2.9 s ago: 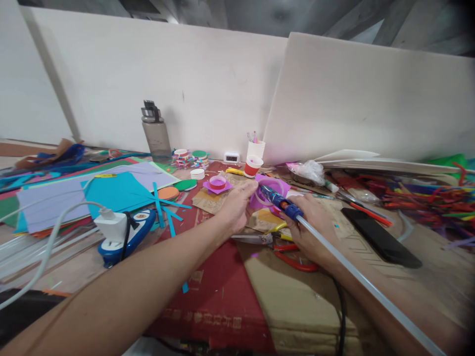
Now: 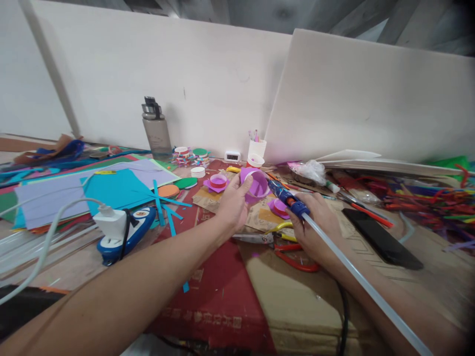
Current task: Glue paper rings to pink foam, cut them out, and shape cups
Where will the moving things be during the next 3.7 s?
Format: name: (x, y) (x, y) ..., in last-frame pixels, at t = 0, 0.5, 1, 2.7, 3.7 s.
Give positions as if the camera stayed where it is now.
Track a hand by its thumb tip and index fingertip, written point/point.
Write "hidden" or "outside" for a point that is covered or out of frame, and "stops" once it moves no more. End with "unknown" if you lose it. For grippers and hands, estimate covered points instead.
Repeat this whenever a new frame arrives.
blue hot glue gun: (288, 199) (286, 203) (284, 205) (319, 178) (331, 169)
pink foam piece with paper ring: (255, 184) (260, 194) (270, 193) (254, 190) (271, 191)
left hand: (256, 177)/(255, 172) (254, 174)/(264, 178) (259, 180)/(274, 183) (247, 178)/(254, 180) (268, 197)/(266, 187)
right hand: (290, 211)/(288, 200) (290, 214)/(285, 204) (292, 215)/(285, 205) (310, 185)/(304, 189) (326, 174)/(318, 181)

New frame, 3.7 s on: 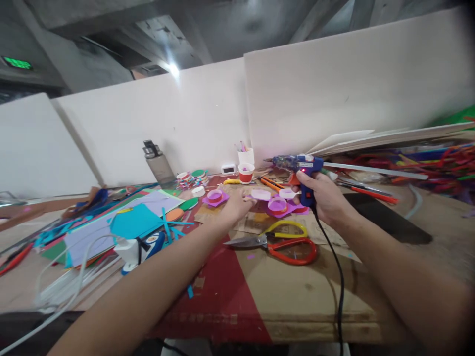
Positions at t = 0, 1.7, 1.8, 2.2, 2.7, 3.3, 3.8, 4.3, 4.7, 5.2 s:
blue hot glue gun: (301, 165) (283, 186) (284, 186) (287, 186) (292, 181) (272, 200) (271, 200) (270, 203) stops
pink foam piece with paper ring: (260, 195) (262, 205) (262, 205) (263, 211) (248, 202) (246, 196) (247, 198) stops
left hand: (258, 202)/(255, 192) (269, 219)/(259, 193) (269, 219)/(259, 194) (254, 202)/(257, 199) (242, 198)/(243, 199) (237, 195)/(241, 194) (241, 197)/(244, 195) stops
right hand: (295, 171)/(295, 177) (266, 201)/(271, 190) unknown

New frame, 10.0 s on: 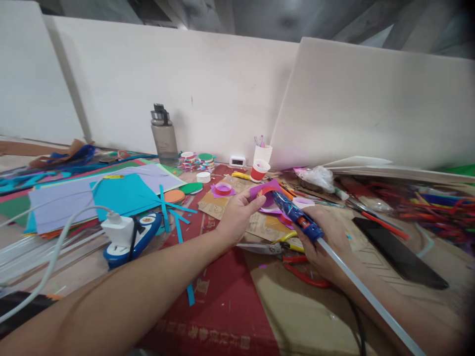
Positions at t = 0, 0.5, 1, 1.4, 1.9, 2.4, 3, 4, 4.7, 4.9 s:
left hand: (268, 198)/(271, 188) (270, 195)/(271, 190) (268, 197)/(272, 189) (270, 196)/(273, 190) (270, 195)/(273, 193) (270, 196)/(273, 193) (268, 197)/(261, 178) (262, 195)/(259, 181) (260, 193)/(254, 181) (260, 192)/(258, 183)

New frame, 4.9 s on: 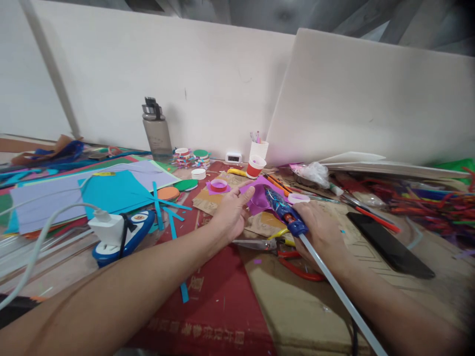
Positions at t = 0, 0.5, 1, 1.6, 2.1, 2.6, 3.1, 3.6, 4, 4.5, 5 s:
left hand: (255, 188)/(253, 179) (265, 193)/(262, 181) (261, 189)/(261, 182) (262, 190)/(261, 183) (259, 189)/(262, 187) (256, 188)/(257, 186) (260, 191)/(261, 187) (259, 191)/(258, 186) (259, 190)/(260, 183) (261, 191)/(262, 187) (256, 188)/(255, 183)

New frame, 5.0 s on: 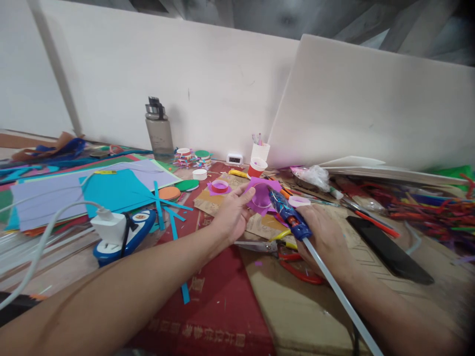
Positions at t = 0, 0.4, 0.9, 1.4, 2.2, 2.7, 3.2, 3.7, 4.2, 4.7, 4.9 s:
left hand: (258, 189)/(258, 185) (263, 194)/(261, 186) (265, 194)/(265, 186) (264, 194)/(265, 186) (263, 193)/(262, 186) (261, 195)/(261, 187) (264, 196)/(265, 186) (266, 196)/(268, 187) (268, 199)/(266, 189) (263, 196)/(264, 184) (268, 198)/(270, 186)

